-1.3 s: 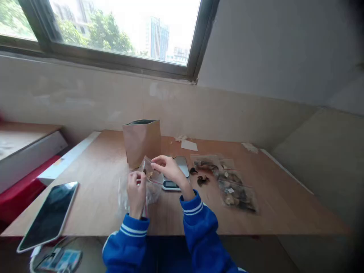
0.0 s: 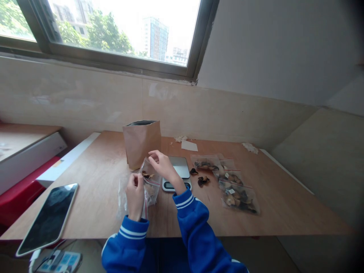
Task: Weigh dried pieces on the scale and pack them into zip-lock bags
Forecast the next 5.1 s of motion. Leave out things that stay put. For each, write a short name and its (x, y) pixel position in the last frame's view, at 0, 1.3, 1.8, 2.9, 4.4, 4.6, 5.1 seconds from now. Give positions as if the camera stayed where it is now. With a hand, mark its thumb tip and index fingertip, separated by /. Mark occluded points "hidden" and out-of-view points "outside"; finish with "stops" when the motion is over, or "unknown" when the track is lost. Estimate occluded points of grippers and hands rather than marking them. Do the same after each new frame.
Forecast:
clear zip-lock bag of dried pieces: (149, 180) (174, 190) (178, 192) (178, 193) (179, 196) stops
left hand: (141, 173)/(143, 179) (157, 177)/(158, 177) (161, 180)/(161, 179) (167, 184)/(166, 184) (171, 188)/(170, 187) stops
right hand: (150, 157)/(148, 154) (193, 177)/(187, 176) (199, 181)/(193, 180) (196, 186)/(193, 185) (195, 187)/(193, 185) (190, 190)/(189, 187) (191, 189)/(189, 186)

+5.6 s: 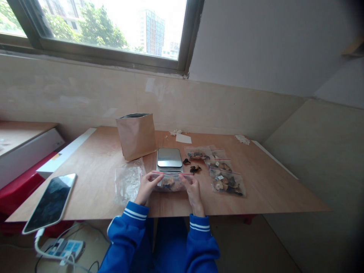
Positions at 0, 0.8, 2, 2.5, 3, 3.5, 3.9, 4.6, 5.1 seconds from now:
clear zip-lock bag of dried pieces: (170, 182) (170, 183) (171, 183) (170, 185) (170, 187) (173, 184) (175, 192) (200, 159) (200, 158)
left hand: (164, 175)/(164, 176) (166, 176)/(166, 176) (168, 177)/(168, 178) (169, 178)/(168, 180) (166, 176)/(166, 179) (159, 173)/(162, 175) (154, 172)/(160, 176) (150, 169)/(155, 175) (146, 170)/(150, 176)
right hand: (180, 176)/(179, 175) (177, 175)/(177, 174) (178, 175)/(177, 171) (176, 176)/(170, 179) (176, 175)/(172, 178) (182, 174)/(178, 177) (189, 173)/(184, 177) (198, 161)/(196, 162) (192, 171)/(193, 169)

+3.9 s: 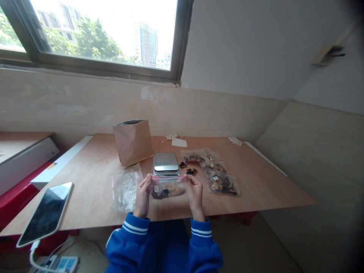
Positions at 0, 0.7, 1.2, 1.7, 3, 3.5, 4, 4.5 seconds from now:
clear zip-lock bag of dried pieces: (169, 188) (193, 160) stops
dried peel piece with tan inside: (189, 171) (189, 171) (190, 173) (192, 174) (166, 162) stops
dark dried peel piece: (195, 171) hidden hidden hidden (185, 172) (170, 166) stops
small dark dried peel piece: (183, 165) (183, 165) (183, 165) (183, 165) hidden hidden (180, 163) (172, 158)
left hand: (151, 176)/(157, 180) (148, 173)/(152, 179) (144, 174)/(147, 180) (140, 175)/(144, 180) stops
right hand: (185, 175)/(180, 179) (194, 163)/(191, 165) (189, 173)/(189, 172) (192, 175)/(190, 175) (188, 171)/(185, 170) (184, 165)/(180, 164) (184, 166)/(184, 162) (178, 157)/(179, 157)

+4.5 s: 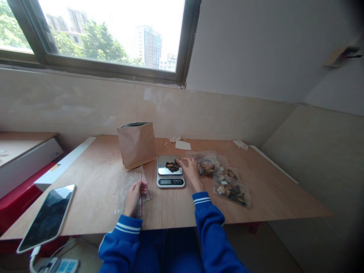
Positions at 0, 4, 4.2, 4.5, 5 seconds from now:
brown kraft paper pouch: (137, 145) (141, 152) (141, 146) (141, 141) (141, 141)
curled dried peel pieces: hidden hidden hidden (160, 144) (169, 164)
left hand: (143, 179)/(146, 184) (146, 141)/(149, 141) (146, 126)/(148, 125) (163, 148)/(163, 147) (170, 162)/(169, 163)
right hand: (182, 161)/(183, 161) (191, 171)/(186, 170) stops

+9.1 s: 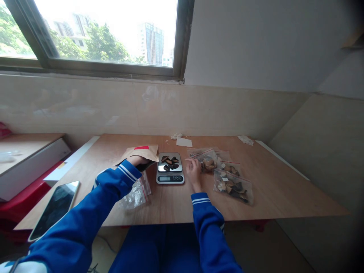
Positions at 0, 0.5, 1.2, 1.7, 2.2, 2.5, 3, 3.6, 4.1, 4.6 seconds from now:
brown kraft paper pouch: hidden (134, 156) (137, 157) (138, 152) (138, 143) (138, 143) (138, 143) (138, 143) (138, 143) (137, 146)
dark brown dried peel piece: hidden hidden hidden hidden (155, 162) (163, 168) (178, 169) (176, 165) stops
brown dried peel strip: hidden hidden hidden hidden hidden hidden (152, 166) (163, 159) (159, 162) (159, 162)
right hand: (187, 166)/(183, 162) (149, 162)/(146, 159) (152, 151)/(152, 153) (151, 141)/(152, 141) (154, 165)/(154, 157) (162, 171)/(164, 166) (175, 168)/(178, 166) (190, 171)/(186, 169) (190, 172)/(186, 169) (192, 173)/(187, 170)

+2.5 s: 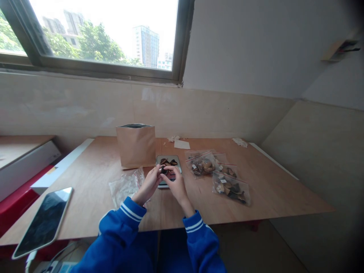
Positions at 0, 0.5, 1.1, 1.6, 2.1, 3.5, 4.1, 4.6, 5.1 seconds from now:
brown kraft paper pouch: (137, 146) (137, 146) (137, 146) (137, 146) (136, 149) (136, 169) stops
dark brown dried peel piece: (163, 171) (177, 171) (175, 167) (175, 167) (175, 167) (175, 167) (175, 167) hidden hidden
brown dried peel strip: hidden (152, 170) (162, 162) (159, 165) (159, 165) (159, 165) (159, 165) (159, 165) hidden
left hand: (162, 164)/(165, 166) (151, 164)/(155, 165) (166, 162)/(163, 161) (139, 143)/(141, 137) (123, 130)/(125, 132) (127, 184)/(126, 182) (128, 182)/(126, 180) (121, 173)/(120, 173) (122, 173)/(120, 173)
right hand: (163, 174)/(164, 169) (175, 171)/(177, 169) (189, 173)/(185, 171) (190, 174)/(186, 171) (192, 175)/(186, 173) unknown

